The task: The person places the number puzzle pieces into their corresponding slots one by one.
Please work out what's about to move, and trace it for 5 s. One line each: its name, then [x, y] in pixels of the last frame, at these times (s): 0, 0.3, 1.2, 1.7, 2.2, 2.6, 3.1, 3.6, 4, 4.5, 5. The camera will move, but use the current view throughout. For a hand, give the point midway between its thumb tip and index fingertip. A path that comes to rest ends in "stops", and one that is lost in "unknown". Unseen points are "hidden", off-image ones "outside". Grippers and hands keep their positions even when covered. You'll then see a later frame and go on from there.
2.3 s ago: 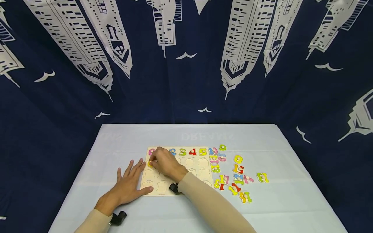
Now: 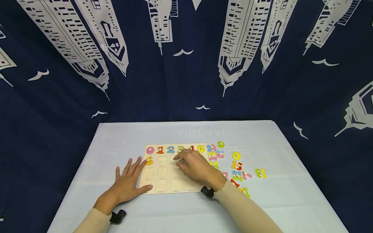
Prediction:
yellow number 8 puzzle piece: [236, 156] [236, 156] [236, 156] [236, 156] [236, 156] [236, 156] [236, 156] [236, 157] [232, 153] [210, 153] [180, 161]
right hand: [180, 162] [202, 160] [247, 178] [246, 175] [245, 171] [245, 163] [240, 157] [239, 156] [236, 151] [213, 152] [184, 159]

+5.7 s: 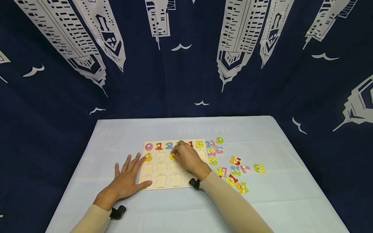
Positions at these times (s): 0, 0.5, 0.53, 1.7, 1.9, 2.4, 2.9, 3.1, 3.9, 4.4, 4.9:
right hand: [176, 155] [176, 155] [176, 155] [177, 156] [176, 156] [177, 155] [175, 155] [174, 155] [209, 153] [246, 167] [246, 165]

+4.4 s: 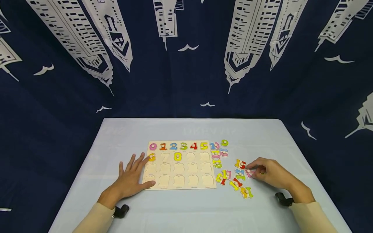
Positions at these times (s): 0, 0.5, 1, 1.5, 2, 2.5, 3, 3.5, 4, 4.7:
pink number 7 puzzle piece: [249, 173] [249, 171] [212, 158] [167, 159] [164, 157] stops
green number 9 puzzle piece: [225, 142] [225, 142] [225, 142] [225, 142] [225, 142] [225, 142] [225, 143] [224, 143] [222, 141] [192, 155]
right hand: [251, 171] [252, 170] [216, 157] [173, 156] [170, 155] [176, 151] [216, 137] [229, 143] [227, 140] [198, 154]

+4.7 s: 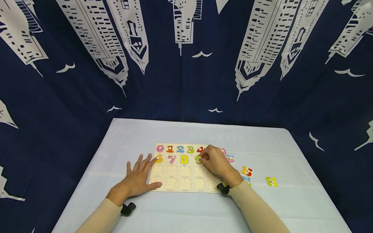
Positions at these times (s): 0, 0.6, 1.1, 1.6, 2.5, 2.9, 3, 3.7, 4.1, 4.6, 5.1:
blue and pink number 20 puzzle piece: [223, 151] [223, 151] [222, 151] [221, 152] [220, 157] [212, 185] stops
right hand: [205, 159] [201, 161] [211, 153] [225, 151] [224, 158] [218, 184] [217, 185] [218, 185] [220, 179] [234, 158] [234, 157]

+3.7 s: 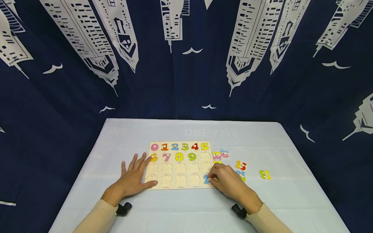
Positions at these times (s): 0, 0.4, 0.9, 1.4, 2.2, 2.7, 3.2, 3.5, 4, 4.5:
blue and pink number 10 puzzle piece: [224, 153] [224, 153] [224, 153] [224, 152] [206, 156] stops
right hand: [213, 180] [214, 174] [228, 153] [229, 152] [211, 156] [209, 156] [209, 156] [209, 155] [220, 159] [239, 171]

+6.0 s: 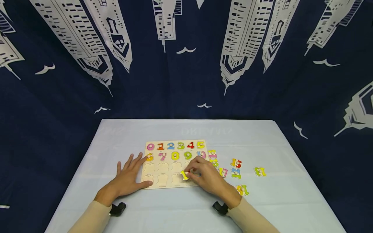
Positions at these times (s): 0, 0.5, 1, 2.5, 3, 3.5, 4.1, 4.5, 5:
yellow and red number 11 puzzle piece: [186, 175] [152, 170] [149, 169] stops
green and blue number 12 puzzle piece: [236, 173] [236, 173] [236, 173] [236, 173] [236, 173] [236, 173] [228, 169] [199, 166] [168, 167]
right hand: [190, 174] [157, 169] [153, 168] [159, 167] [212, 168] [240, 175] [231, 169] [203, 167] [172, 167]

